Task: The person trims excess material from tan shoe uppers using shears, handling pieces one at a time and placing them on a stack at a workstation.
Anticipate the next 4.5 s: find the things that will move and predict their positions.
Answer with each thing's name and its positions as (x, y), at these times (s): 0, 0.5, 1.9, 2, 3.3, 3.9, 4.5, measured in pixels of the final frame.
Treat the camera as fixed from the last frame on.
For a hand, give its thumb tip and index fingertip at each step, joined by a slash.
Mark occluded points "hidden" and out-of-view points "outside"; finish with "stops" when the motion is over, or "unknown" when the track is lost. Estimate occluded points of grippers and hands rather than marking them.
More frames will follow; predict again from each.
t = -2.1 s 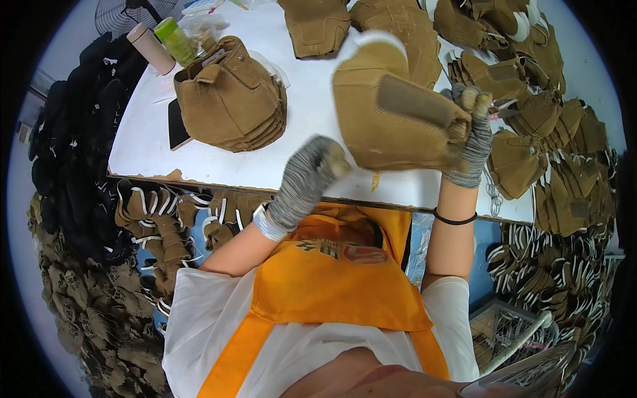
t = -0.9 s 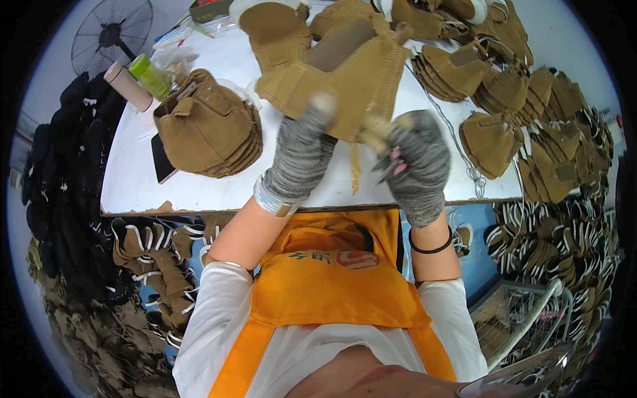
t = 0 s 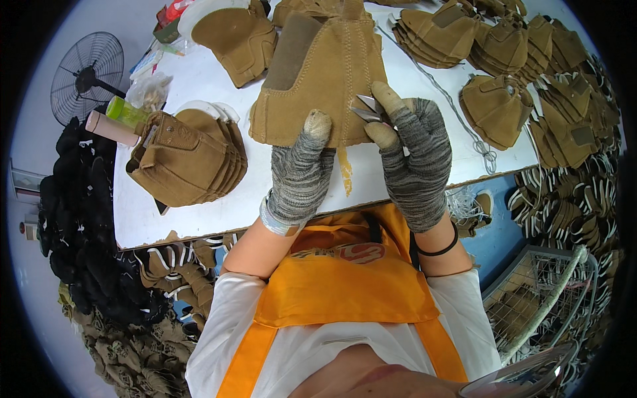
tan suede shoe upper: (320, 85) (322, 89) (331, 98) stops
pink-handled thread snips: (373, 112) (376, 114) (380, 126) (377, 127) (366, 135) (347, 157) (368, 126)
left hand: (322, 121)/(315, 79) (326, 126)/(334, 85) (326, 129)/(339, 99) (321, 130)/(338, 99) (323, 127)/(335, 101) (309, 124)/(318, 99) (308, 123)/(328, 95)
right hand: (371, 126)/(382, 88) (375, 130)/(385, 95) (379, 140)/(386, 111) (377, 144)/(382, 114) (371, 149)/(372, 128) (362, 162)/(360, 137) (369, 146)/(379, 116)

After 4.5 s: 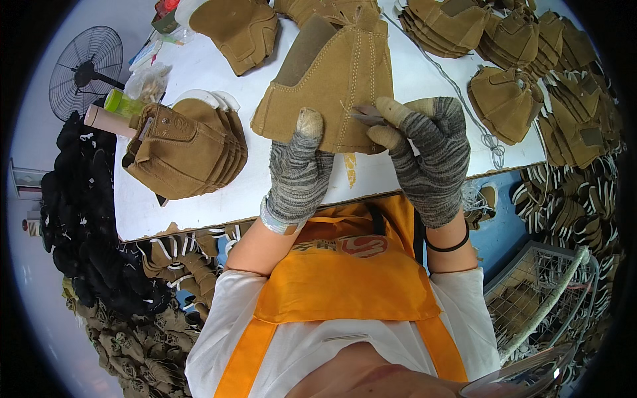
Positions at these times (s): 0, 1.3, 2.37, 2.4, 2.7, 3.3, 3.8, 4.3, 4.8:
tan suede shoe upper: (330, 88) (320, 90) (331, 85) (331, 85) (329, 92) (328, 88) (343, 90) (318, 95) (249, 93)
pink-handled thread snips: (373, 116) (407, 154) (399, 138) (395, 139) (405, 142) (382, 121) (394, 123) (417, 128) (337, 104)
left hand: (308, 113)/(330, 82) (330, 123)/(318, 94) (334, 126)/(335, 89) (337, 128)/(336, 92) (342, 129)/(328, 100) (326, 127)/(335, 92) (352, 130)/(335, 90) (338, 140)/(330, 111) (213, 171)/(186, 151)
right hand: (374, 137)/(385, 105) (378, 139)/(382, 119) (374, 130)/(374, 113) (373, 130)/(373, 113) (382, 146)/(384, 117) (376, 138)/(387, 106) (394, 142)/(403, 117) (418, 117)/(391, 136) (332, 70)/(318, 79)

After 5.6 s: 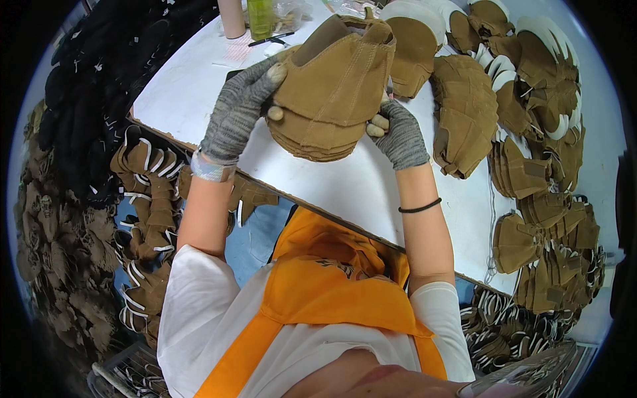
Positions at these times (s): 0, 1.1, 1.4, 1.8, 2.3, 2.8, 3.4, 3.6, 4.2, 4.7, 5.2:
tan suede shoe upper: (333, 78) (339, 89) (338, 84) (341, 82) (321, 78) stops
tan suede shoe upper: (410, 48) (404, 52) (408, 42) (445, 73) (473, 148) (468, 160) stops
pink-handled thread snips: (388, 97) (401, 96) (415, 74) (497, 102) (512, 212) (494, 230) (477, 223) (481, 225) (477, 224) (482, 225) (487, 225)
left hand: (283, 67)/(289, 63) (350, 90)/(330, 56) (349, 90)/(329, 56) (352, 82)/(328, 34) (456, 146)/(458, 147) (464, 173)/(459, 159) (461, 177)/(454, 161) (462, 176)/(456, 163) (461, 177)/(455, 164) (456, 169)/(453, 161) (439, 149)/(445, 148)
right hand: (381, 97)/(379, 93) (408, 98)/(405, 78) (422, 71)/(419, 58) (488, 92)/(490, 89) (506, 197)/(515, 185) (491, 234)/(490, 234) (475, 230)/(477, 229) (479, 232)/(477, 230) (475, 229)/(479, 227) (500, 239)/(495, 234) (482, 218)/(469, 218)

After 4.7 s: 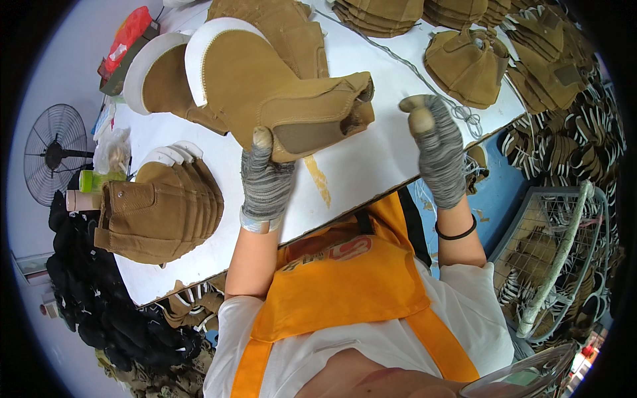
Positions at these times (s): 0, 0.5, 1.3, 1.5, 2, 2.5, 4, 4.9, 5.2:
tan suede shoe upper: (271, 97) (265, 95) (266, 99) (266, 100) (261, 97) (247, 98) (243, 98) (280, 110) (252, 103)
pink-handled thread snips: (375, 119) (379, 114) (400, 126) (416, 108) (415, 116) (436, 150) (422, 127) (407, 127) (425, 116)
left hand: (256, 133)/(272, 107) (231, 136)/(255, 107) (276, 152)/(279, 118) (298, 163)/(286, 130) (287, 158)/(283, 134) (226, 153)/(258, 114) (273, 165)/(264, 124) (311, 163)/(282, 136) (306, 171)/(282, 136)
right hand: (413, 112)/(409, 105) (356, 120)/(351, 131) (379, 129)/(375, 135) (405, 117)/(392, 116) (393, 119)/(380, 116) (404, 138)/(390, 132) (391, 139)/(393, 116) (386, 140)/(392, 126) (407, 128)/(397, 137)

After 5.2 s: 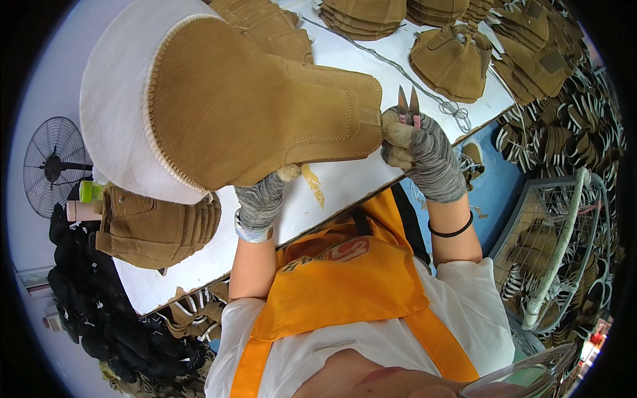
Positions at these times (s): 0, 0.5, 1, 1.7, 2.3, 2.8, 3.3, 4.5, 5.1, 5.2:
tan suede shoe upper: (244, 107) (226, 117) (213, 132) (222, 115) (224, 110) (225, 108) (222, 107) (274, 113) (283, 117) (282, 119)
pink-handled thread snips: (409, 111) (380, 124) (366, 116) (370, 120) (368, 123) (375, 125) (373, 123) (400, 132) (412, 159) (410, 169)
left hand: (298, 170)/(274, 138) (290, 168)/(254, 131) (295, 176)/(256, 137) (286, 173)/(253, 134) (279, 171)/(248, 133) (277, 175)/(249, 133) (251, 169)/(242, 135) (250, 146)/(278, 114) (246, 157)/(281, 115) (243, 151)/(276, 114)
right hand: (392, 123)/(384, 134) (373, 137)/(377, 126) (364, 129)/(370, 124) (371, 133)/(375, 125) (362, 139)/(374, 123) (372, 141)/(383, 123) (370, 139)/(380, 120) (361, 145)/(378, 119) (366, 156)/(380, 137) (365, 161)/(379, 141)

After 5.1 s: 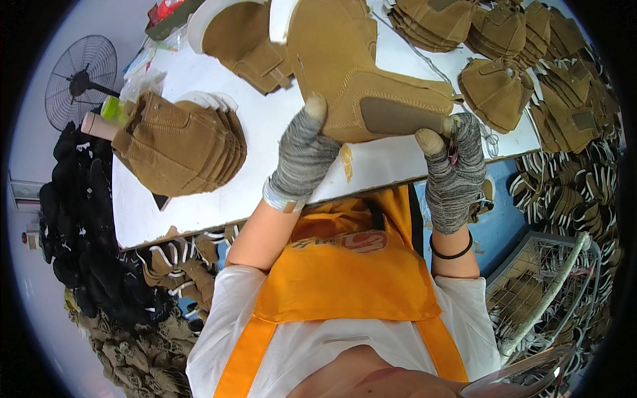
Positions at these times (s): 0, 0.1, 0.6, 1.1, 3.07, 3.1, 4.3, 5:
tan suede shoe upper: (353, 78) (351, 79) (350, 95) (323, 112) (355, 119) (355, 117) (337, 107) (326, 110)
pink-handled thread snips: (453, 149) (451, 156) (379, 215) (432, 135) (395, 123) (412, 126) (400, 127) (408, 145)
left hand: (311, 97)/(347, 78) (307, 94)/(342, 77) (306, 99)/(325, 87) (265, 108)/(301, 88) (342, 102)/(343, 93) (340, 100)/(340, 91) (313, 100)/(302, 81) (304, 101)/(290, 83)
right hand: (415, 135)/(430, 124) (414, 137)/(430, 125) (378, 199)/(374, 187) (413, 132)/(410, 105) (399, 110)/(398, 96) (409, 109)/(407, 95) (405, 128)/(404, 114) (408, 137)/(402, 125)

